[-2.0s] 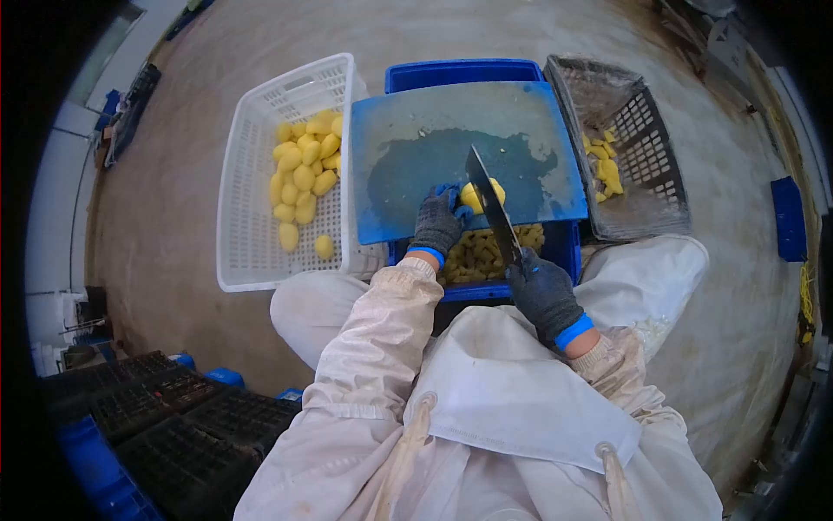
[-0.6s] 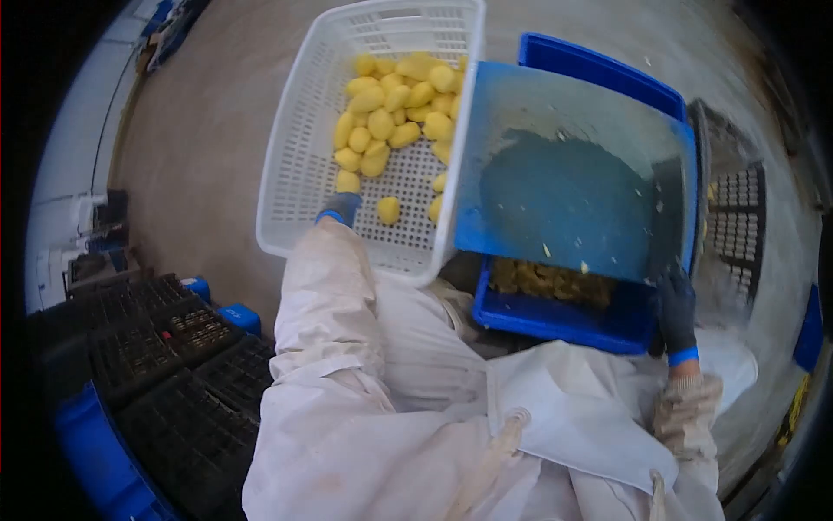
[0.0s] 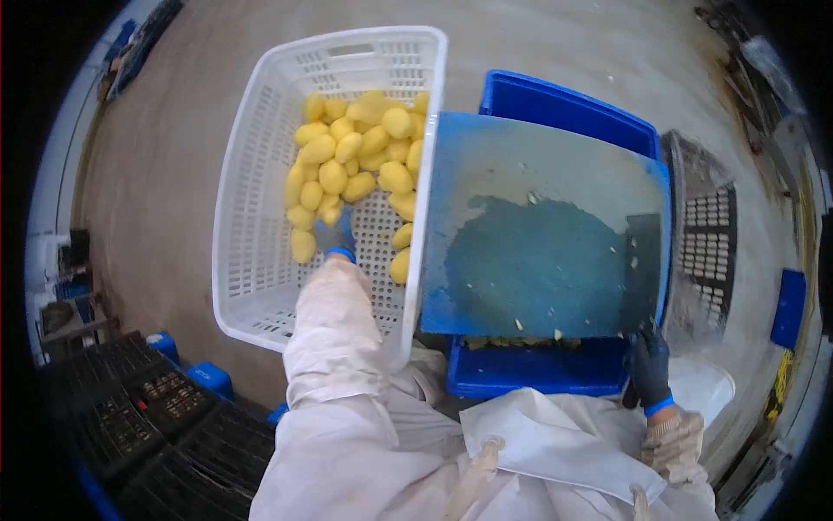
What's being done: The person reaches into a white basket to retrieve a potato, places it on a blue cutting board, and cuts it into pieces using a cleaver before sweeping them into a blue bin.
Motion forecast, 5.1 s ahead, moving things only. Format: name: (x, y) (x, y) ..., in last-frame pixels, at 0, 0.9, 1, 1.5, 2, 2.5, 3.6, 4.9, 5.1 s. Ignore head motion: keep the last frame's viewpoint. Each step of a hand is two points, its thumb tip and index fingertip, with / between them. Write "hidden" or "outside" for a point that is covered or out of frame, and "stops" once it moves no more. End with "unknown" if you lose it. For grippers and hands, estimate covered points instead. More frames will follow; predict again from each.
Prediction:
steel cleaver: (642, 280) (626, 341) (623, 343) (594, 348) (594, 328) (566, 274) (576, 344) (635, 362) (621, 360)
peeled potato: (332, 219) (552, 283) (549, 281) (546, 283) (551, 282) (556, 279) (523, 273) (542, 266) (545, 279)
left hand: (350, 213)/(330, 213) (567, 295)/(548, 258) (562, 290)/(547, 254) (555, 286)/(543, 257) (558, 286)/(546, 258) (557, 290)/(544, 260) (518, 287)/(507, 268) (558, 288)/(542, 246) (543, 306)/(553, 260)
right hand: (633, 342)/(635, 327) (614, 394)/(617, 377) (611, 397)/(613, 381) (592, 403)/(594, 390) (595, 385)/(598, 374) (567, 341)/(572, 333) (579, 397)/(582, 388) (615, 417)/(615, 401) (611, 415)/(612, 402)

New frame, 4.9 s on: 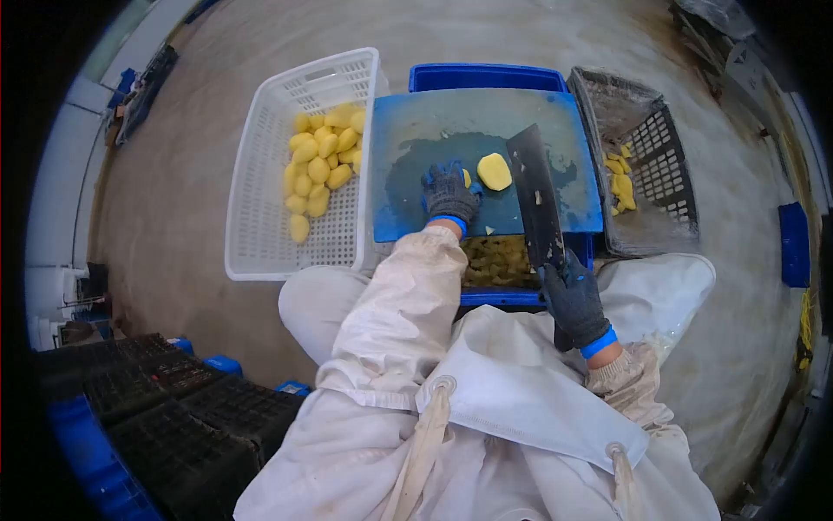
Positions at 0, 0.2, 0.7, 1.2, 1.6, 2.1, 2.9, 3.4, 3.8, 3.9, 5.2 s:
steel cleaver: (539, 208) (528, 214) (499, 208) (486, 208) (477, 214) (498, 203) (599, 196) (527, 205) (499, 212) (495, 212) (567, 206)
peeled potato half: (493, 172) (493, 172) (493, 172) (493, 172) (493, 172) (493, 172) (487, 197) (469, 188) (468, 188) (466, 188) (476, 192)
left hand: (475, 190)/(453, 160) (468, 208)/(467, 170) (454, 203)/(443, 181) (452, 204)/(443, 184) (449, 204)/(441, 188) (454, 202)/(444, 177) (484, 201)/(496, 181) (461, 199)/(453, 170) (463, 195)/(451, 173) (463, 195)/(451, 173) (459, 201)/(488, 174)
right hand: (542, 268)/(543, 260) (542, 273)/(544, 266) (521, 258)/(525, 249) (509, 254)/(515, 250) (504, 264)/(511, 259) (517, 258)/(520, 251) (591, 244)/(586, 240) (550, 260)/(549, 256) (513, 263)/(520, 260) (507, 260)/(515, 258) (562, 263)/(563, 254)

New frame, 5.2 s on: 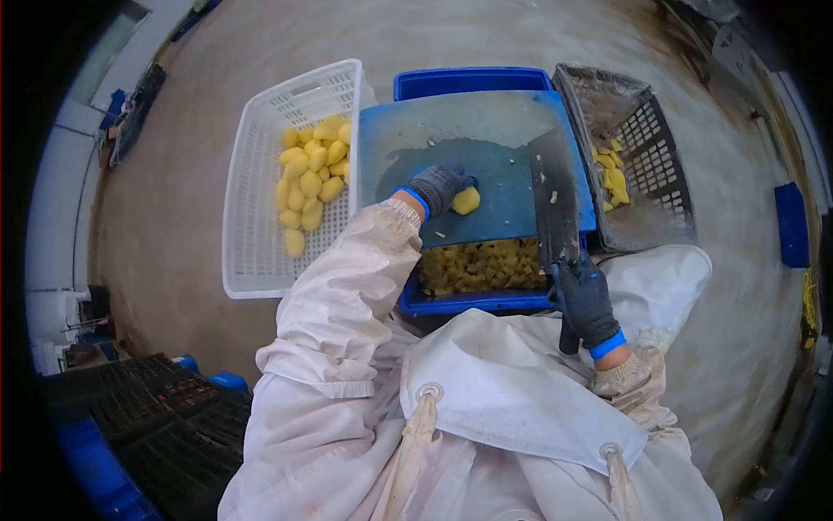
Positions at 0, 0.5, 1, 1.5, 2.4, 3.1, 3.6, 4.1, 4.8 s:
steel cleaver: (556, 208) (506, 222) (496, 214) (481, 212) (632, 193) (621, 188) (621, 197) (605, 194) (575, 200)
small potato chunk: hidden hidden hidden hidden hidden hidden (521, 268) (472, 206) (438, 208)
left hand: (449, 209)/(476, 179) (472, 216)/(452, 188) (468, 215)/(455, 192) (470, 216)/(457, 192) (497, 278)/(498, 261) (524, 264)/(525, 262) (523, 265)/(530, 255) (469, 215)/(463, 197) (431, 216)/(419, 193)
right hand: (553, 266)/(554, 257) (526, 276)/(530, 267) (522, 267)/(528, 262) (510, 263)/(515, 261) (628, 238)/(625, 241) (620, 232)/(619, 229) (618, 242)/(616, 238) (611, 242)/(605, 239) (591, 249)/(585, 239)

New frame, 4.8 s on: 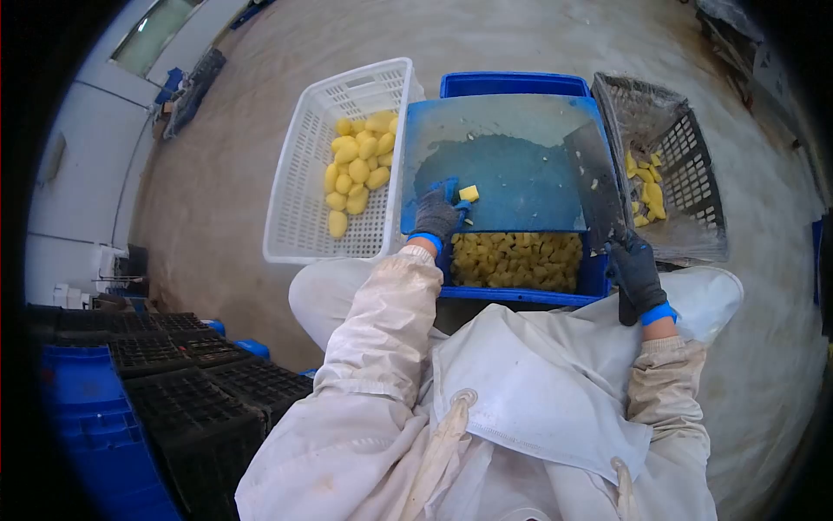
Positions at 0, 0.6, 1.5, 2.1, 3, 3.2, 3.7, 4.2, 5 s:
steel cleaver: (597, 193) (553, 209) (517, 219) (562, 188) (597, 200) (578, 188) (571, 191) (529, 202) (519, 189)
small potato chunk: (469, 194) (481, 200) (483, 198) (534, 265) hidden hidden hidden hidden hidden
peeled potato: hidden hidden hidden hidden (396, 168) (381, 173) (523, 181) (506, 202) (503, 199)
left hand: (462, 202)/(454, 180) (481, 213)/(469, 192) (478, 210)/(468, 195) (512, 232)/(516, 211) (417, 171)/(404, 162) (384, 167)/(379, 157) (522, 175)/(520, 161) (499, 186)/(497, 173) (495, 187)/(492, 174)
right hand: (610, 242)/(606, 233) (578, 259)/(578, 244) (547, 263)/(549, 256) (578, 242)/(575, 229) (598, 258)/(599, 255) (584, 233)/(585, 237) (572, 240)/(571, 237) (534, 255)/(539, 253) (528, 237)/(531, 238)

